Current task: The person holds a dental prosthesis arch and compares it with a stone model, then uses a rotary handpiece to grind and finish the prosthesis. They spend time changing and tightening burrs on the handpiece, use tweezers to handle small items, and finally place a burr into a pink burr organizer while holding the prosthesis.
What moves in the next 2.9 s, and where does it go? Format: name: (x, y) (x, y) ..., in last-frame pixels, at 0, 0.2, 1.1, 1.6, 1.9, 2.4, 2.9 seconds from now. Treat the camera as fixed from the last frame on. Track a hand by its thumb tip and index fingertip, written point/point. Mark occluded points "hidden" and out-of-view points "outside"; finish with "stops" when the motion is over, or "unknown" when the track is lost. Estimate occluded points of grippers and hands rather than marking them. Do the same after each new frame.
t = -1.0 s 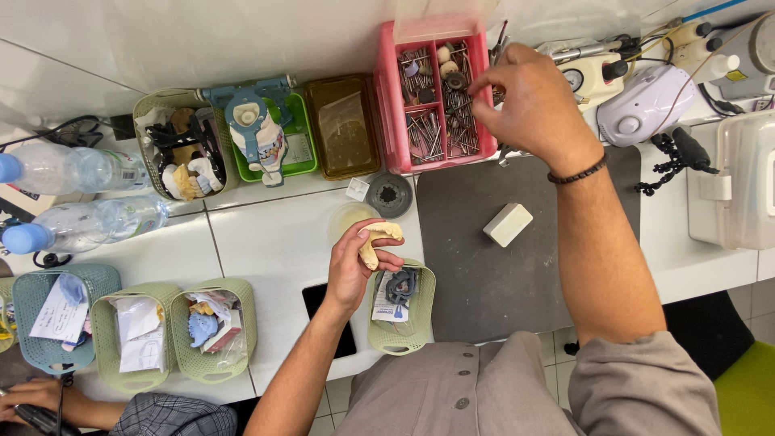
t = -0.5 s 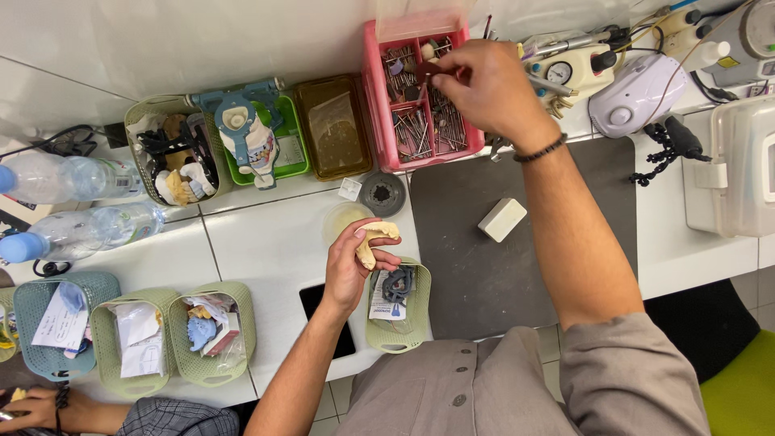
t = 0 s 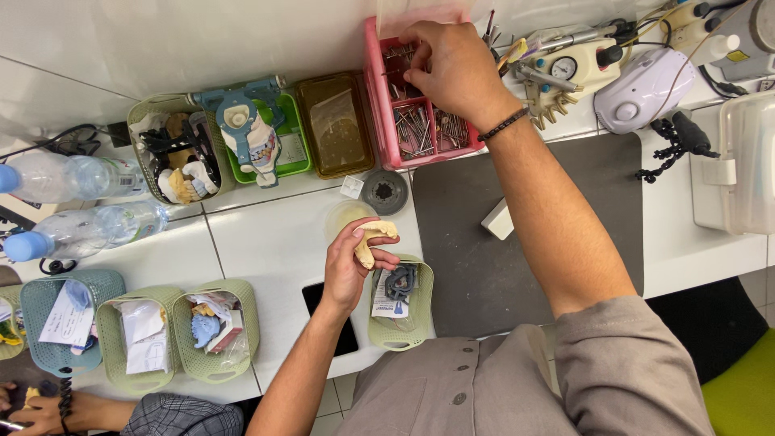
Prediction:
white polishing wheel burr: (435, 63) (435, 63) (435, 63) (435, 63) (435, 63) (430, 99) (425, 108)
small cream polishing burr: (429, 47) (429, 47) (429, 47) (429, 47) (429, 47) (441, 88) (444, 98)
right hand: (406, 74)/(400, 48) (438, 68)/(441, 49) (459, 137)/(463, 106) (450, 121)/(450, 114) (455, 84)/(446, 54) (442, 129)/(447, 116) (447, 68)/(437, 67)

